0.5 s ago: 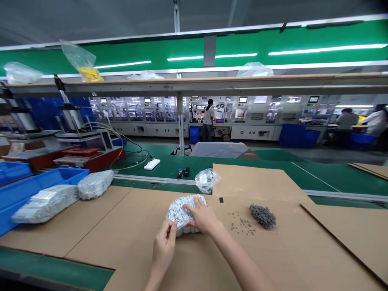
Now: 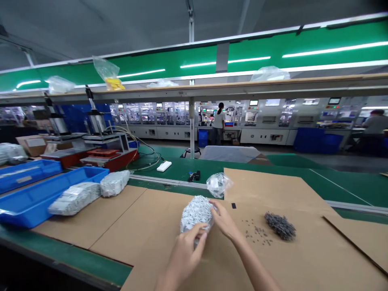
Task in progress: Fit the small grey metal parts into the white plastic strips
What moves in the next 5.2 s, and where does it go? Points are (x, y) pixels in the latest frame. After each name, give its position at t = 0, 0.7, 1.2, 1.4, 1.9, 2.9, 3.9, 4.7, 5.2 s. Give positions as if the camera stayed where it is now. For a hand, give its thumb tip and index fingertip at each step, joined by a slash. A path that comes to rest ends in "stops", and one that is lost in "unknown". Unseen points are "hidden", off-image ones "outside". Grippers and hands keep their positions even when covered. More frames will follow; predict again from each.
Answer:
clear bag of white plastic strips: (197, 217) (196, 227) (207, 224) (206, 221) (202, 216) (206, 216) (199, 201) stops
small bunch of white plastic strips: hidden hidden hidden hidden hidden hidden hidden (187, 187) (229, 241)
left hand: (207, 235)/(211, 227) (198, 199)/(202, 203) (192, 196)/(195, 203) (183, 197)/(186, 203) (184, 197)/(180, 195) (205, 223)/(212, 218) (190, 206)/(194, 206) (187, 188)/(188, 187) (227, 246)/(234, 238)
right hand: (213, 211)/(207, 202) (204, 203)/(204, 202) (216, 193)/(212, 198) (221, 192)/(217, 197) (216, 194)/(215, 190) (220, 242)/(212, 231) (224, 238)/(219, 238) (226, 237)/(221, 234) (223, 248)/(217, 242)

